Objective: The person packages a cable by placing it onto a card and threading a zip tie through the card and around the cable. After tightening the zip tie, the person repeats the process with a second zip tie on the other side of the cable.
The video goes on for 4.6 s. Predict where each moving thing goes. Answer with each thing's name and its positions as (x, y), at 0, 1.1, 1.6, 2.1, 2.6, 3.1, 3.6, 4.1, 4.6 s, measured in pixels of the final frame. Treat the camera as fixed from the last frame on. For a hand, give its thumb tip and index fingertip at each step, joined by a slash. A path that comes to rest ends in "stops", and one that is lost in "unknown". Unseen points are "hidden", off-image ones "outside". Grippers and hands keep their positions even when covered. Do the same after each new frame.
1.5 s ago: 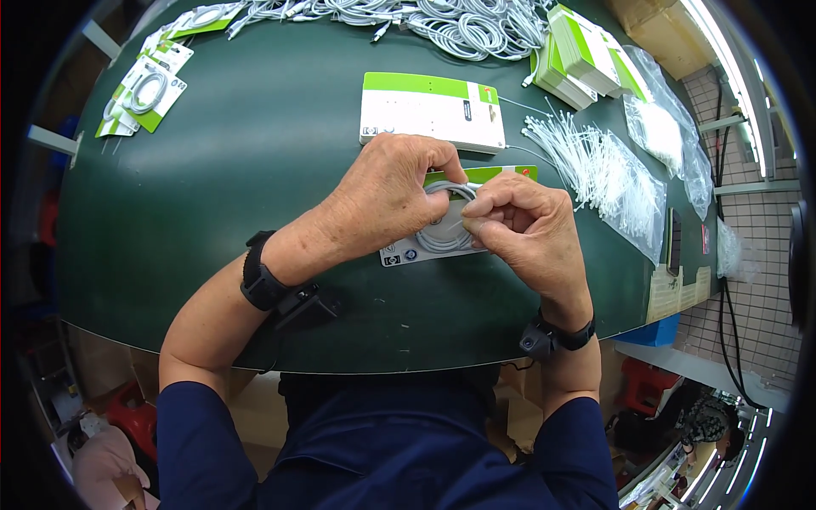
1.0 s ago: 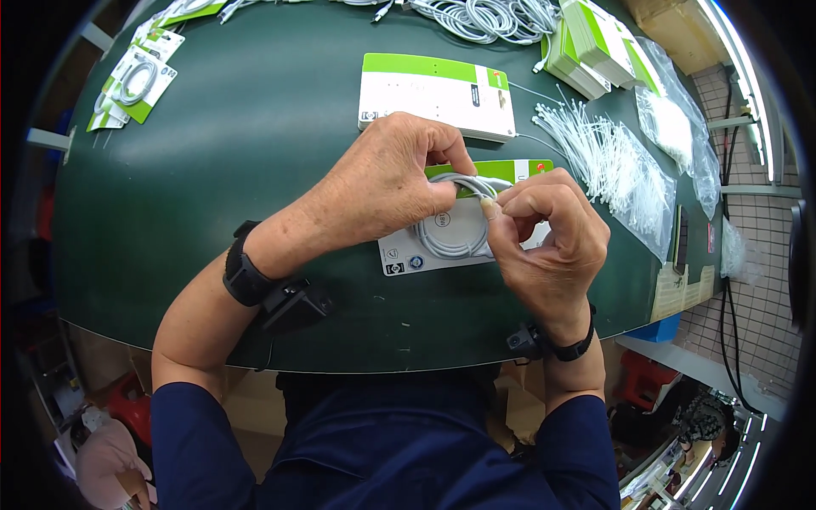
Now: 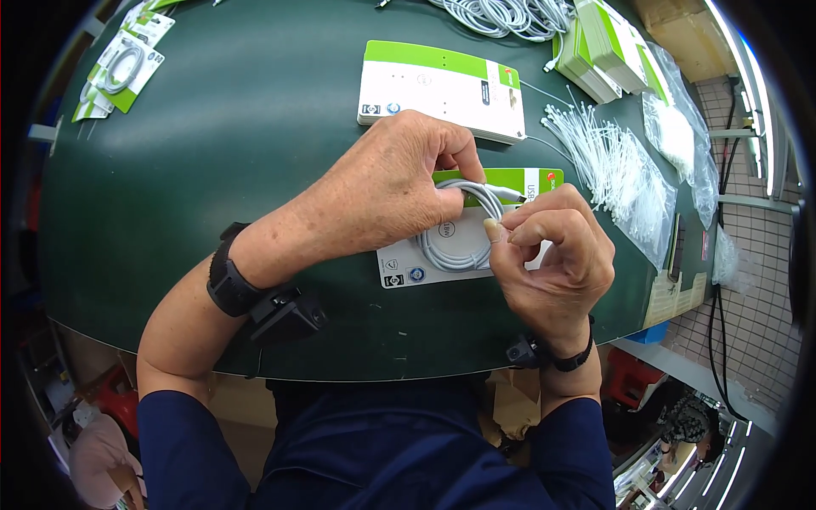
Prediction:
white zip tie: (486, 208) (476, 209) (475, 199) (481, 192) (476, 194) (487, 195) stops
right hand: (492, 224)/(520, 237) (491, 213)/(492, 205) (476, 225)/(473, 200) (477, 232)/(473, 215) (471, 237)/(470, 228) (495, 213)/(508, 216) (501, 222)/(512, 231) (490, 225)/(511, 237) (492, 223)/(508, 234)

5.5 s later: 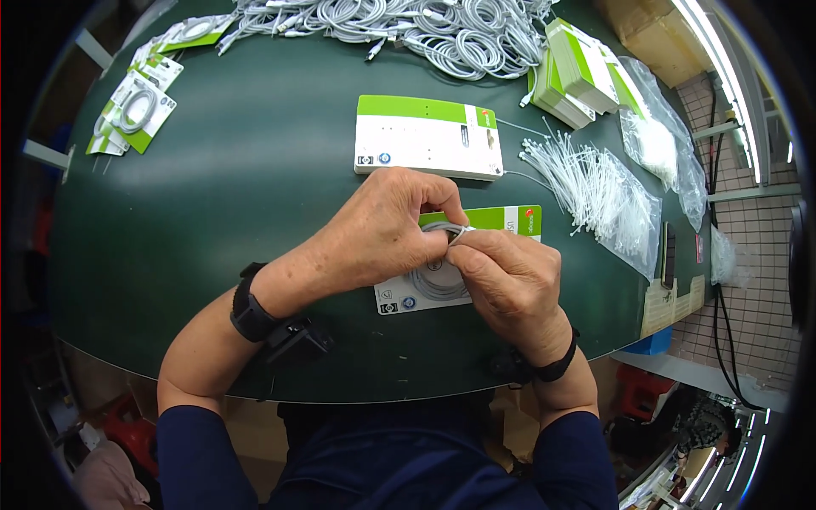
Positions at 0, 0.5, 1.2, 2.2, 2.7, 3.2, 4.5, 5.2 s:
green and white packaging card: (458, 259) (480, 260) (482, 270) (474, 272) (464, 170) (472, 178) (484, 176) (496, 168)
coiled white USB cable: (442, 261) (452, 266) (450, 274) (453, 275) (445, 192) (452, 199) (473, 192) (488, 186)
left hand: (443, 238)/(453, 228) (428, 239)/(453, 228) (428, 249)/(463, 234) (431, 254)/(462, 245) (437, 167)/(428, 145) (449, 176)/(455, 141) (453, 202)/(472, 164) (466, 233)/(499, 198)
right hand: (463, 256)/(459, 255) (526, 186)/(523, 174) (471, 232)/(474, 219) (468, 233)/(472, 230) (493, 194)/(474, 176) (483, 199)/(468, 170) (504, 176)/(497, 151) (513, 168)/(510, 150)

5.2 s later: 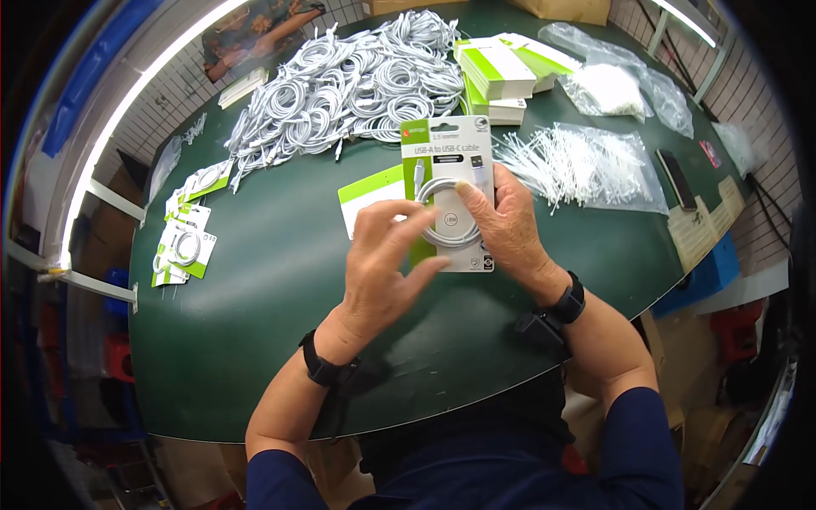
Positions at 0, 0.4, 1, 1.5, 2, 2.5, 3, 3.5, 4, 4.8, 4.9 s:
green and white packaging card: (449, 195) (433, 192) (426, 232) (425, 235) (436, 235) (430, 234) (419, 234) (420, 234) (368, 210) (374, 190) (372, 187)
coiled white USB cable: (450, 212) (425, 215) (429, 238) (429, 234) (438, 235) (437, 233) (423, 228) (428, 233) (392, 200) (384, 196) (382, 194)
white zip tie: hidden hidden hidden hidden hidden hidden hidden (504, 176) (518, 158) (448, 265) (449, 266)
left hand: (442, 254)/(442, 216) (429, 233)/(409, 199) (412, 228)/(374, 166) (415, 226)/(409, 209) (429, 225)/(415, 208) (417, 221)/(408, 202) (410, 216)/(403, 197) (413, 222)/(408, 196) (373, 218)/(364, 189) (337, 190)/(368, 184) (325, 188)/(367, 181)
right hand: (457, 187)/(456, 175) (464, 180)/(470, 148) (442, 239)/(439, 190) (441, 231)/(440, 192) (445, 225)/(438, 204) (447, 217)/(422, 194) (511, 178)/(511, 164) (510, 178)/(510, 168) (510, 154)/(509, 152) (453, 243)/(455, 238) (451, 248)/(453, 243)

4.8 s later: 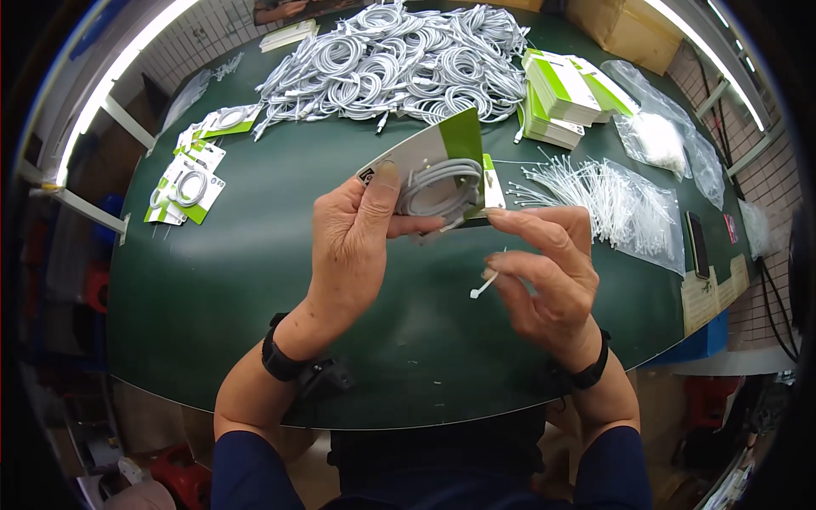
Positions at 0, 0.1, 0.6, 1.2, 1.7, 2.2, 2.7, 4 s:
green and white packaging card: (431, 178) (435, 176) (466, 276) (457, 312) (459, 311) (481, 318) (467, 293) (484, 233)
coiled white USB cable: (440, 189) (444, 186) (473, 280) (470, 308) (465, 301) (485, 313) (469, 291) (482, 251)
white zip tie: (488, 280) (494, 284) (531, 229) (477, 278) (464, 268) (519, 170) (543, 189) (525, 203)
left hand: (392, 168)/(422, 170) (384, 162)/(427, 167) (461, 231)/(475, 247) (457, 258)/(465, 278) (451, 260)/(455, 278) (473, 267)/(486, 283) (453, 246)/(466, 257) (458, 257)/(476, 215)
right hand: (498, 258)/(505, 255) (499, 264)/(506, 261) (541, 216)/(542, 211) (501, 266)/(499, 257) (485, 256)/(492, 256) (513, 190)/(524, 183) (528, 210)/(532, 197) (526, 241)/(507, 225)

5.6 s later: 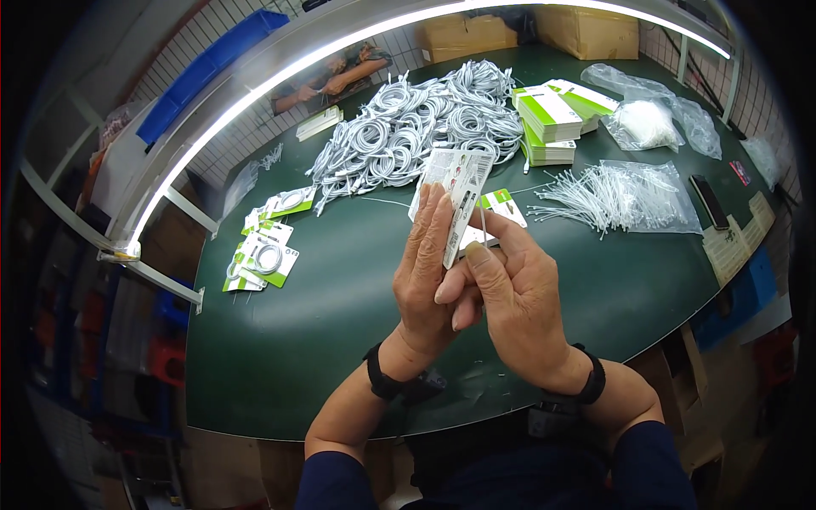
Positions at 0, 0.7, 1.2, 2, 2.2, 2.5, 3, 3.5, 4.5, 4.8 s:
green and white packaging card: (453, 201) (462, 210) (494, 260) (506, 264) (488, 241) (465, 230) (466, 232) (460, 237) (456, 258) (460, 265)
coiled white USB cable: hidden (474, 221) (494, 259) (510, 272) (498, 252) (477, 226) hidden hidden hidden hidden
white zip tie: (386, 201) hidden hidden hidden hidden (423, 196) (408, 188) (435, 196) (436, 231) (448, 231)
white zip tie: (485, 229) (494, 211) (506, 250) (559, 181) (561, 191) (538, 212) (534, 204) (545, 218) (524, 279) (517, 289)
left hand: (476, 250)/(443, 196) (436, 226)/(448, 206) (457, 227)/(478, 220) (496, 260)/(495, 241) (476, 258)/(471, 225) (454, 234)/(449, 213) (480, 249)/(461, 231) (477, 268)/(470, 254) (478, 288)/(461, 279) (481, 294)/(472, 287)
right hand: (470, 245)/(456, 213) (494, 237)/(462, 236) (519, 222)/(500, 206) (547, 200)/(535, 182) (543, 201)/(531, 189) (528, 219)/(515, 212) (528, 221)/(526, 216) (530, 228)/(536, 223) (507, 289)/(510, 273) (501, 295)/(503, 285)

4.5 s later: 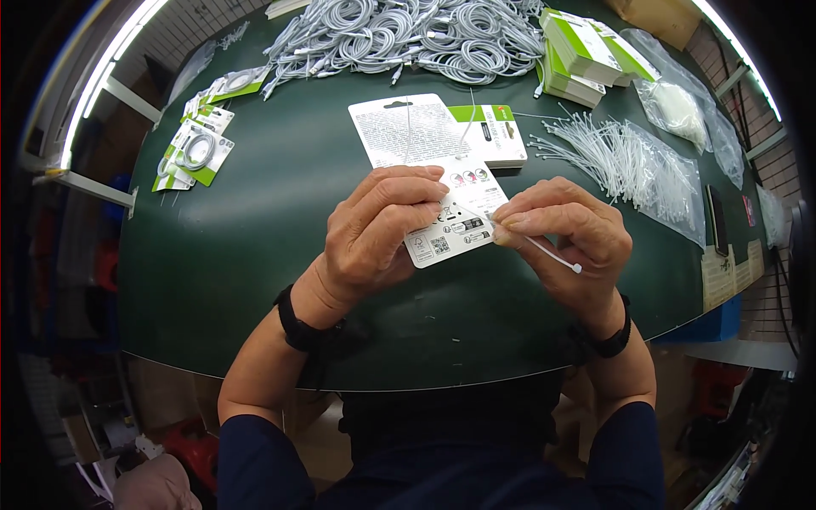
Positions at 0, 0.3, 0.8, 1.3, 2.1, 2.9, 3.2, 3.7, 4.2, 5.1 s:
green and white packaging card: (431, 178) (435, 190) (519, 259) (473, 213) (481, 209) (477, 191) (481, 194) (486, 200) (499, 214) (495, 213)
coiled white USB cable: hidden hidden hidden (476, 208) (486, 200) (488, 186) (490, 186) (493, 194) (499, 214) (500, 214)
white zip tie: (409, 135) (427, 139) (459, 185) hidden hidden hidden hidden hidden hidden hidden
white zip tie: (523, 237) (506, 245) (556, 203) (476, 197) (500, 189) (496, 211) (506, 210) (497, 241) (533, 196) (515, 208)
left hand: (451, 225)/(433, 212) (454, 235)/(445, 227) (519, 259)/(510, 253) (455, 146)/(456, 153) (491, 177)/(492, 159) (468, 161)/(471, 140) (471, 161)/(474, 138) (480, 177)/(485, 152) (494, 192)/(496, 164) (496, 190)/(499, 161)
right hand: (494, 241)/(507, 225) (482, 245)/(490, 234) (529, 243)/(527, 227) (502, 200)/(495, 192) (506, 182)/(516, 181) (501, 254)/(514, 243) (512, 251)/(528, 245) (492, 221)/(501, 221) (512, 204)/(531, 198) (522, 207)/(518, 196)

